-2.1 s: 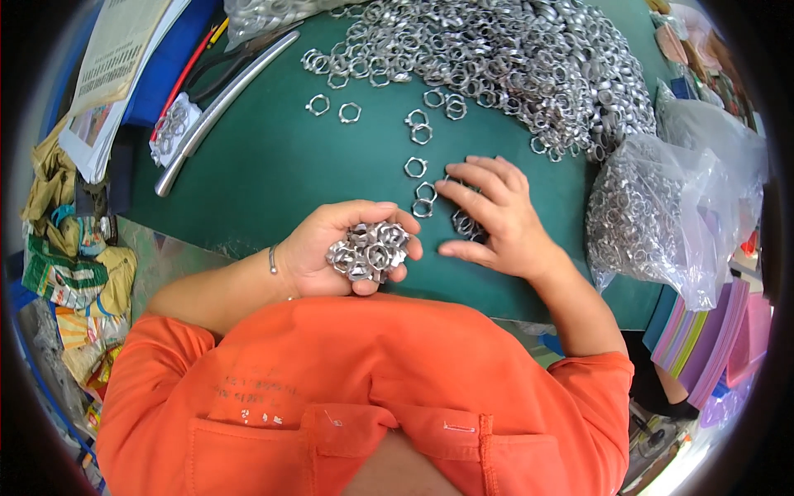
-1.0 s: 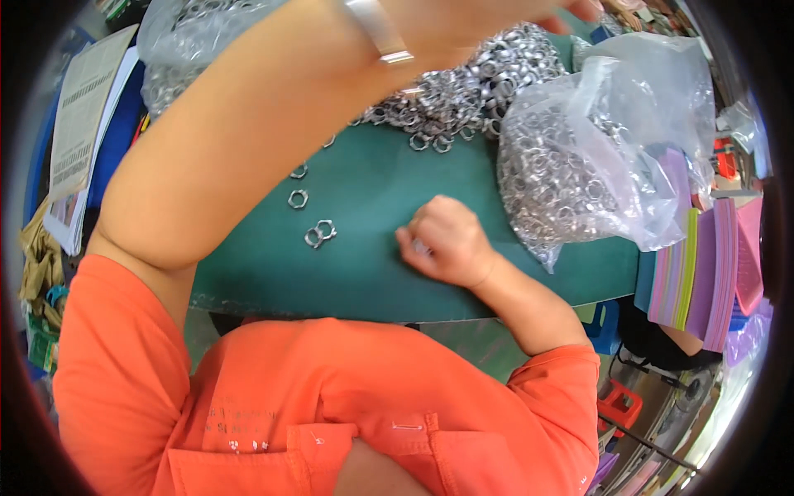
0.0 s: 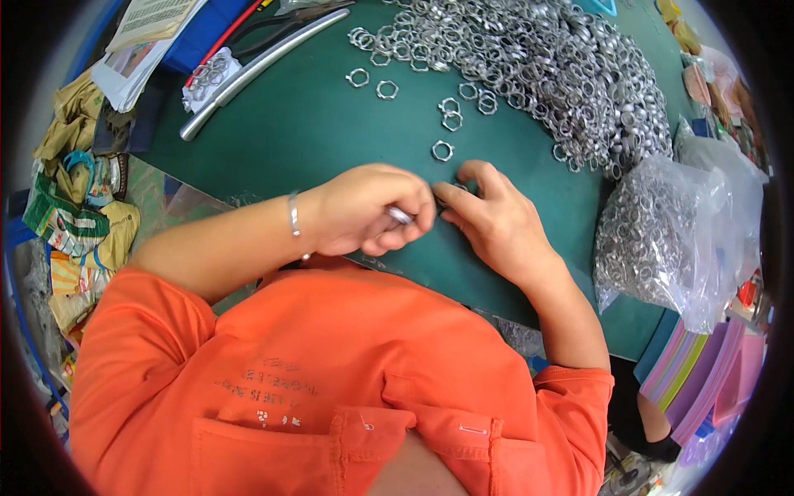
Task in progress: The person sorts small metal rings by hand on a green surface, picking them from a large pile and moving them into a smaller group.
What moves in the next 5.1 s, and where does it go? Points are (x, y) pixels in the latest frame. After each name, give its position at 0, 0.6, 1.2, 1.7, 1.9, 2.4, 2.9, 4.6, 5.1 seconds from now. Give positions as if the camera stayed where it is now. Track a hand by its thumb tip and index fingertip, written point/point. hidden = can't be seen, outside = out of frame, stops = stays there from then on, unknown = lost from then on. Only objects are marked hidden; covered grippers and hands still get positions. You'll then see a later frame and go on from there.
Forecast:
handful of silver metal rings: (398, 217) (403, 224) (441, 197) (439, 204) (437, 205) (437, 203) (432, 205) (427, 228) (431, 217)
silver metal ring: (443, 151) (460, 145) hidden hidden hidden hidden hidden hidden hidden
silver metal ring: (453, 120) (453, 120) (453, 120) (471, 135) (515, 124) hidden hidden hidden hidden
silver metal ring: hidden (450, 85) (450, 85) (450, 85) (450, 85) (450, 85) (466, 99) hidden hidden
left hand: (423, 205)/(434, 230) (412, 178)/(438, 220) (458, 159)/(477, 187) (455, 170)/(471, 192) (451, 170)/(467, 192) (448, 163)/(470, 191) (455, 187)/(468, 187) (451, 213)/(463, 221) (453, 176)/(466, 213)
right hand: (461, 211)/(448, 186) (452, 166)/(468, 156) (484, 144)/(489, 129) (480, 129)/(487, 110) (520, 121)/(520, 107) (509, 117)/(511, 93) (465, 110)/(482, 89) (515, 164)/(516, 151) (501, 179)/(509, 167)

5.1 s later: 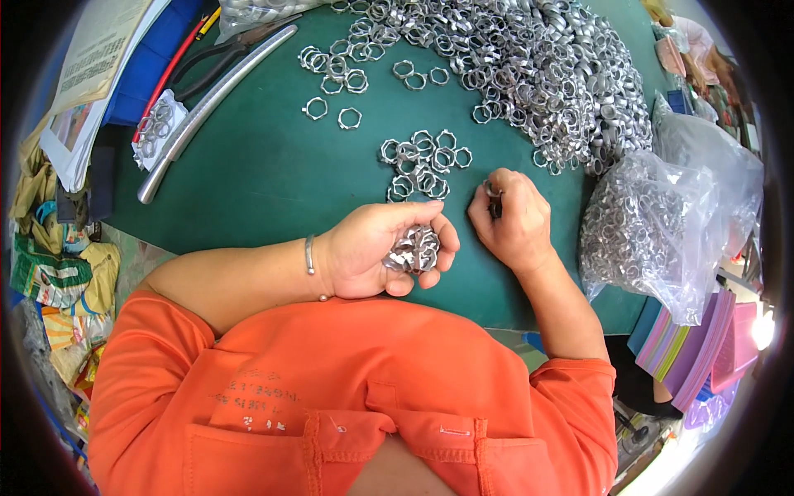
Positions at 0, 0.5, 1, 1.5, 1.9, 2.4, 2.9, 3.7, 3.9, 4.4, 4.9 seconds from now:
handful of silver metal rings: (413, 249) (419, 270) (424, 264) (424, 261) (422, 269) (423, 294) (423, 291) (418, 272) (410, 285) (416, 286) (414, 278)
left hand: (432, 202)/(449, 242) (448, 239)/(451, 258) (439, 211)/(460, 252) (430, 194)/(464, 249) (446, 222)/(456, 260) (453, 266)/(457, 289) (450, 264)/(456, 288) (432, 194)/(466, 252) (436, 218)/(466, 264) (448, 241)/(458, 283) (441, 228)/(458, 273)
right hand: (481, 191)/(489, 181) (474, 172)/(467, 156) (491, 155)/(494, 151) (476, 180)/(480, 171) (448, 202)/(453, 187) (445, 196)/(452, 177) (442, 170)/(431, 117) (429, 245)/(448, 250) (423, 257)/(434, 249) (433, 168)/(432, 158) (483, 204)/(478, 194)

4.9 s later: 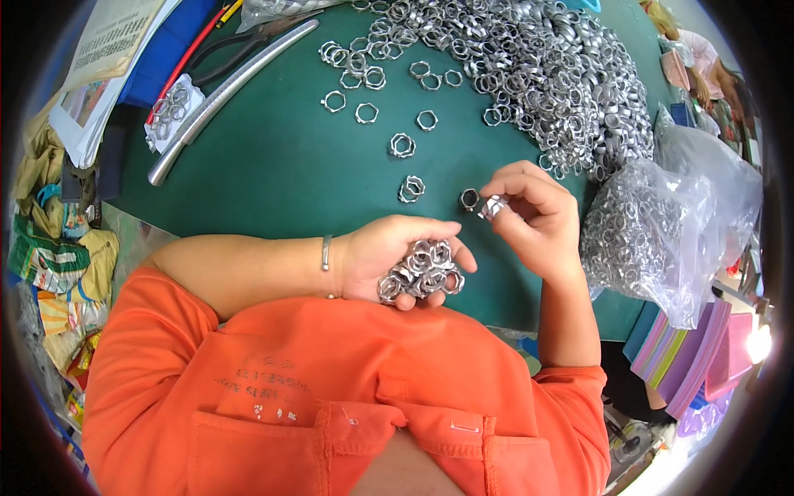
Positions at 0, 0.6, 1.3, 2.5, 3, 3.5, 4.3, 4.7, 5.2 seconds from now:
handful of silver metal rings: (421, 272) (415, 271) (441, 249) hidden hidden hidden hidden hidden hidden
left hand: (449, 223)/(464, 267) (446, 224)/(457, 268) (466, 199)/(478, 232) (506, 193)/(499, 181) (143, 136)/(141, 132) (164, 113)/(165, 102) (416, 213)/(445, 245) (428, 230)/(442, 252) (441, 200)/(460, 238)
right hand: (490, 202)/(485, 191) (468, 215)/(456, 196) (492, 243)/(495, 235) (517, 198)/(517, 172) (397, 164)/(386, 119) (479, 196)/(482, 182) (456, 203)/(455, 185) (418, 166)/(415, 141) (383, 151)/(373, 114)

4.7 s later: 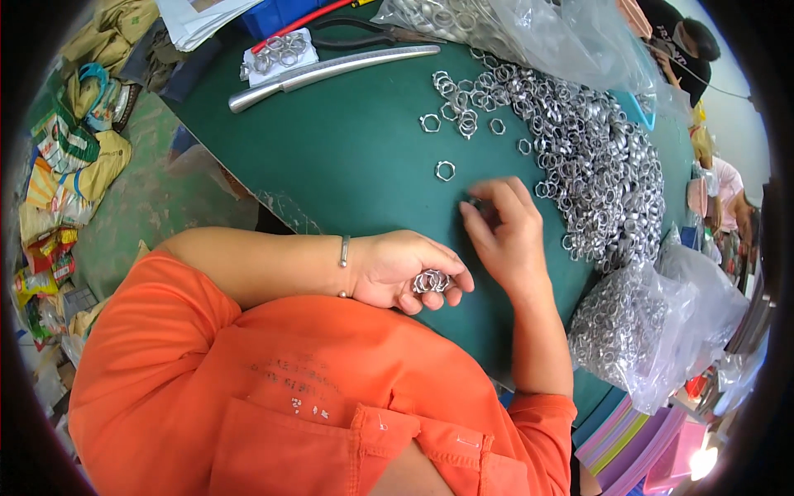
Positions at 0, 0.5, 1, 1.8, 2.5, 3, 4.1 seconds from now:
handful of silver metal rings: (431, 281) (443, 275) (456, 292) (457, 282) (457, 279) (457, 287) (450, 296)
left hand: (459, 264)/(464, 287) (478, 243)/(481, 281) (489, 281)/(485, 300) (488, 266)/(488, 290) (484, 255)/(490, 284) (486, 257)/(491, 295) (487, 280)/(484, 300)
right hand: (469, 207)/(475, 185) (455, 182)/(459, 149) (494, 210)/(489, 177) (554, 229)/(567, 216) (520, 214)/(527, 202) (499, 246)/(508, 222) (511, 244)/(521, 234)

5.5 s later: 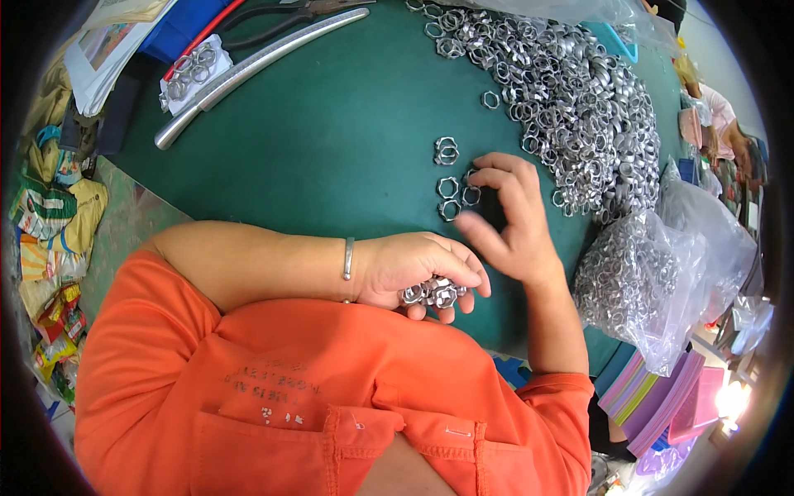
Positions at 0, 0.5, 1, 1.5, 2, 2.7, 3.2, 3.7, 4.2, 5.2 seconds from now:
handful of silver metal rings: (433, 293) (435, 290) (435, 282) (436, 228) (440, 221) (448, 234) (448, 232) (447, 263) (435, 269) (432, 297)
left hand: (474, 276)/(478, 290) (475, 272)/(479, 286) (472, 260)/(479, 279) (455, 184)/(477, 208) (442, 160)/(480, 191) (464, 183)/(487, 215) (462, 183)/(487, 213) (475, 220)/(488, 260) (463, 226)/(473, 261) (470, 259)/(468, 308)
right hand: (464, 210)/(478, 181) (456, 177)/(470, 165) (438, 165)/(446, 138) (466, 193)/(481, 180) (490, 210)/(490, 191) (426, 24)/outside (409, 54)/(426, 17) (486, 160)/(482, 132) (500, 211)/(513, 202) (503, 216)/(526, 203)

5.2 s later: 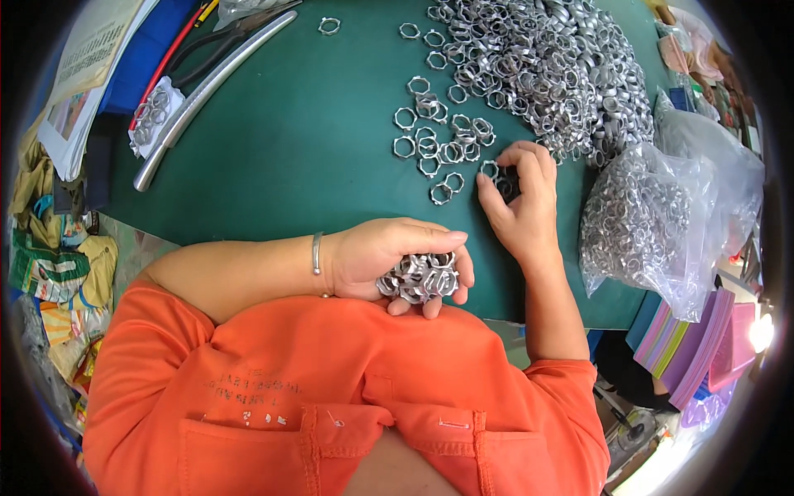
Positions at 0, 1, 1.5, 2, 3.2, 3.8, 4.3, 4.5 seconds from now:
handful of silver metal rings: (419, 277) (419, 278) (418, 275) (419, 275) (668, 168) hidden hidden hidden
small bunch of silver metal rings: (504, 184) (496, 183) (484, 175) (504, 167) (479, 204) (505, 238) (720, 245) hidden
clear plastic bag of metal rings: (645, 223) (645, 223) (645, 223) (645, 223) (645, 223) (645, 223) (652, 221) (635, 208)
left hand: (452, 229)/(460, 280) (452, 233)/(460, 281) (451, 229)/(461, 278) (451, 229)/(462, 279) (701, 116)/(703, 169) (730, 84)/(716, 95) (727, 178)/(687, 135) (697, 149)/(669, 129)
right hand: (485, 178)/(505, 159) (476, 176)/(488, 166) (465, 169)/(468, 137) (480, 154)/(496, 148) (474, 216)/(479, 195) (496, 227)/(511, 215) (728, 217)/(721, 208) (713, 237)/(719, 230)

